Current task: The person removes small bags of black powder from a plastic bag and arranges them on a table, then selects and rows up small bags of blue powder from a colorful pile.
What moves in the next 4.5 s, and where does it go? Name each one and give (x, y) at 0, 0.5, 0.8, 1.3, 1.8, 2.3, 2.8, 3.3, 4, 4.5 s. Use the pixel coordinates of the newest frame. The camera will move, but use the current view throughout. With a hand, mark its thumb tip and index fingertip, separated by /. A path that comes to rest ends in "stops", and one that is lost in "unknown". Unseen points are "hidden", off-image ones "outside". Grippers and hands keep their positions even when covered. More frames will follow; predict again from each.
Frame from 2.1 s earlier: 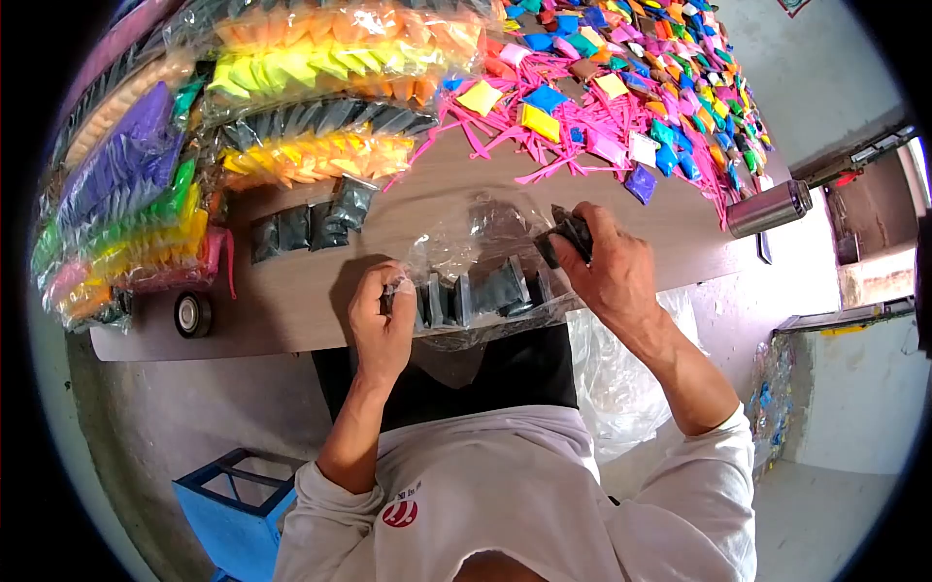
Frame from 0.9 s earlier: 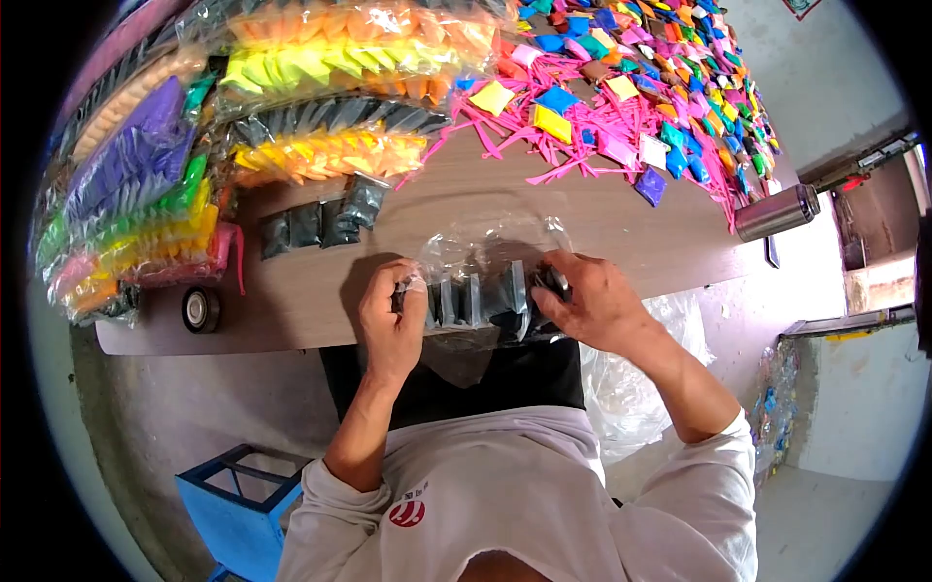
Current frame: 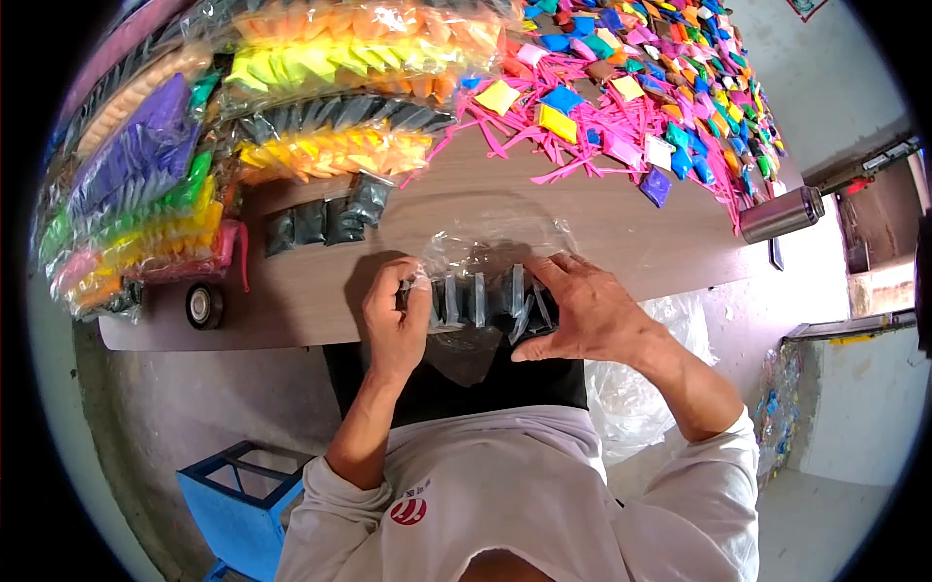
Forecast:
clear plastic bag of black packets: (484, 291) (481, 292) (482, 292) (482, 292) (480, 294) (485, 296) (486, 295) (483, 303) (468, 307) (470, 301)
small bunch of black powder packets: (540, 308) (530, 310) (528, 311) (522, 313) (515, 315) (539, 305) (539, 310) hidden hidden hidden
pair of black powder packets: (357, 210) (357, 210) (357, 210) (357, 210) (357, 210) (357, 210) (357, 210) (357, 210) (352, 213) (340, 218)
right hand: (519, 356)/(521, 263) (519, 336)/(504, 267) (529, 336)/(505, 285) (513, 333)/(494, 280) (500, 342)/(498, 283) (549, 319)/(541, 263) (542, 300)/(538, 278) (395, 182)/(392, 174) (366, 217)/(376, 184) (344, 224)/(354, 184)

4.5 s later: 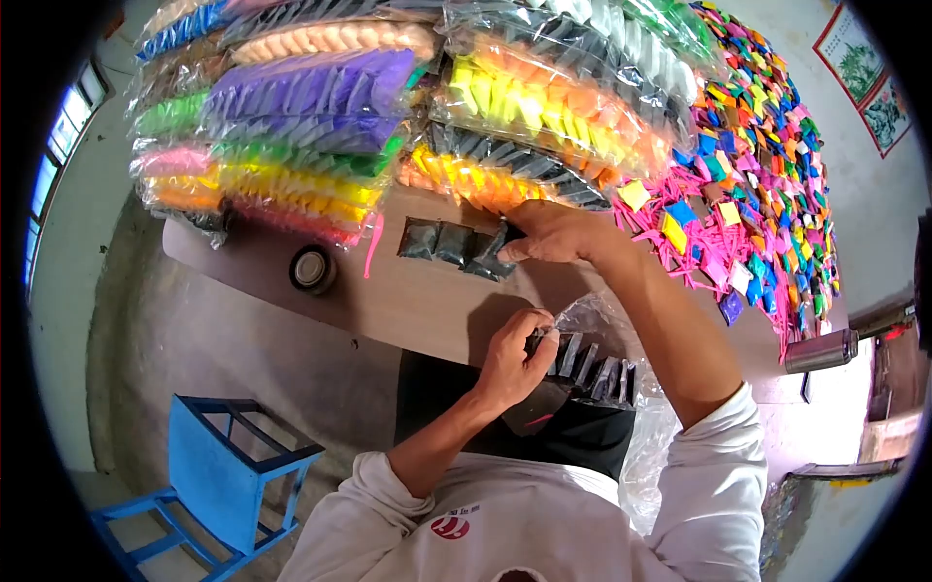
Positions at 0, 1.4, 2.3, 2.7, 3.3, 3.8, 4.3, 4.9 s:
clear plastic bag of black packets: (585, 361) (604, 364) (599, 365) (601, 372) (579, 370) (600, 365) stops
pair of black powder packets: (494, 253) (658, 387) (650, 391) (647, 391) (650, 391) (652, 392) (651, 389) hidden
black powder packet: (454, 244) (454, 244) (454, 244) (454, 244) (462, 259) (701, 367) (671, 392) (669, 391)
right hand: (501, 260)/(510, 228) (651, 401)/(668, 368) (749, 335)/(733, 337) (549, 247)/(552, 246) (464, 253)/(466, 234) (700, 375)/(709, 363) (678, 392)/(687, 403) (710, 340)/(697, 338)

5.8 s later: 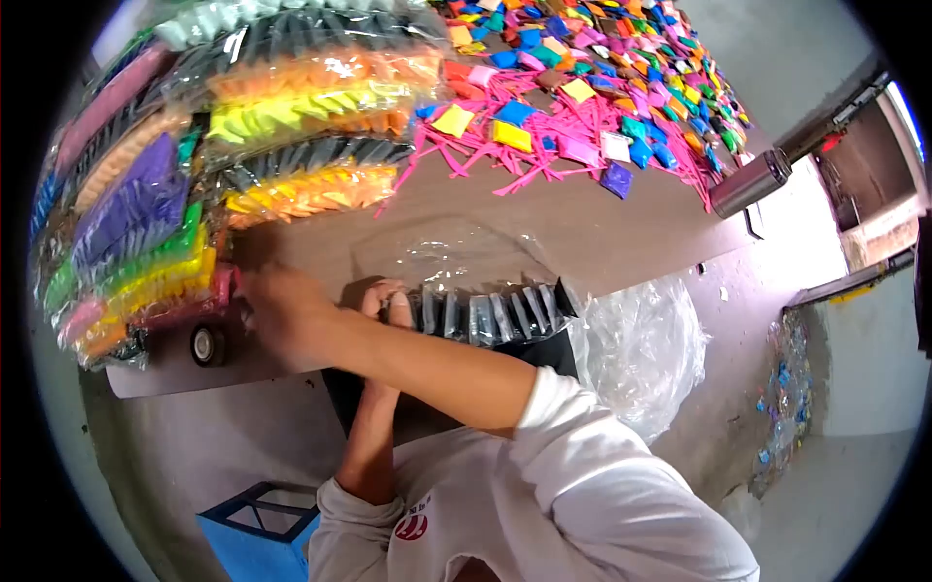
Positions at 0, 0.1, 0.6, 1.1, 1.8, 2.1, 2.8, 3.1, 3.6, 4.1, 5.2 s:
clear plastic bag of black packets: (481, 306) (480, 307) (481, 308) (485, 311) (484, 284) (483, 269) stops
black powder packet: (248, 313) (273, 340) (595, 284) (593, 297) (576, 239) (567, 226) (568, 231) (566, 229) (574, 231) (573, 242) (571, 242)
left hand: (398, 296)/(394, 288) (406, 299)/(403, 290) (395, 297)/(395, 288) (395, 298)/(398, 287) (391, 279)/(397, 277) stops
right hand: (258, 309)/(250, 293) (296, 352)/(280, 320) (597, 290)/(610, 279) (583, 294)/(596, 284) (584, 231)/(585, 235) (572, 221)/(577, 218) (571, 228)/(586, 233) (571, 224)/(588, 221) (582, 223)/(582, 235) (576, 234)/(572, 239) (565, 235)/(577, 233)

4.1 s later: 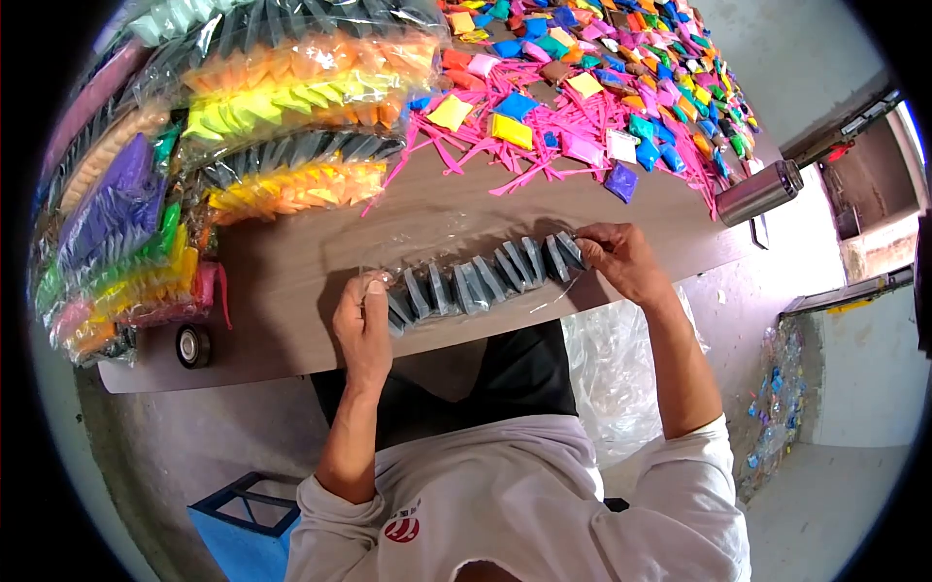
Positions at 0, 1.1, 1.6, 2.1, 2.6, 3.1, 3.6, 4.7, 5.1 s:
left hand: (375, 283)/(383, 278) (375, 285)/(385, 279) (373, 280)/(385, 280) (361, 266)/(375, 278) (334, 240)/(346, 246) (428, 264)/(418, 257) (422, 264)/(415, 260) (425, 265)/(417, 266) (425, 267)/(418, 271)
right hand: (577, 243)/(572, 246) (565, 243)/(578, 241) (610, 249)/(619, 244) (553, 279)/(551, 238) (551, 268)/(553, 247) (556, 255)/(562, 234) (534, 280)/(543, 219) (455, 292)/(439, 269) (553, 231)/(541, 217)

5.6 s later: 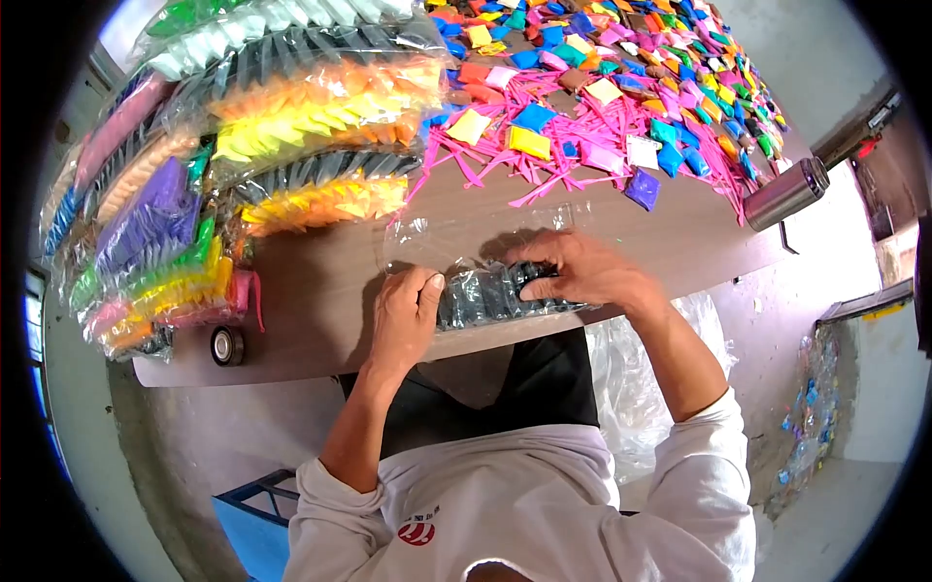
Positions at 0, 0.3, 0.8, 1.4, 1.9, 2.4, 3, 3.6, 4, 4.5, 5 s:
clear plastic bag of black packets: (499, 290) (499, 291) (491, 299) (485, 303) (488, 306) (495, 298) stops
left hand: (440, 278)/(435, 280) (438, 279)/(433, 282) (439, 280)/(434, 283) (399, 258)/(406, 260) (415, 270)/(414, 281) (435, 291)/(428, 291) (433, 292)/(425, 292) (429, 285)/(424, 288) (427, 285)/(421, 288) (423, 270)/(417, 269) (482, 299)/(471, 292)
right hand: (524, 283)/(522, 251) (522, 289)/(513, 253) (477, 283)/(469, 263) (456, 293)/(456, 286) (436, 306)/(440, 285) (483, 265)/(482, 244) (559, 267)/(563, 263) (564, 267)/(553, 260) (514, 297)/(508, 273) (511, 298)/(502, 272) (528, 283)/(522, 263)

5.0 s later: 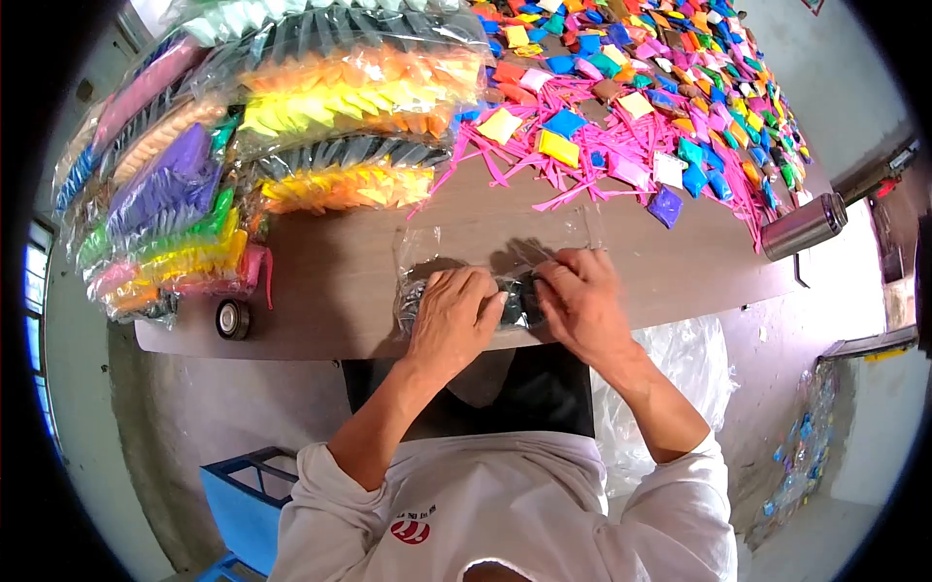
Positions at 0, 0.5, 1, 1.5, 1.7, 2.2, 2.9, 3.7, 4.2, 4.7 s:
left hand: (498, 299)/(487, 291) (502, 300)/(486, 295) (501, 292)/(483, 294) (498, 294)/(485, 294) (487, 303)/(481, 293) (368, 264)/(387, 282) (389, 293)/(377, 315) (394, 303)/(390, 306) (390, 305)/(386, 308) (400, 302)/(396, 306)
right hand: (546, 289)/(542, 268) (514, 232)/(514, 207) (508, 248)/(510, 236) (517, 288)/(516, 273) (514, 287)/(508, 276) (514, 293)/(509, 287) (513, 303)/(509, 294) (629, 223)/(627, 271) (612, 257)/(617, 273) (607, 265)/(616, 268)

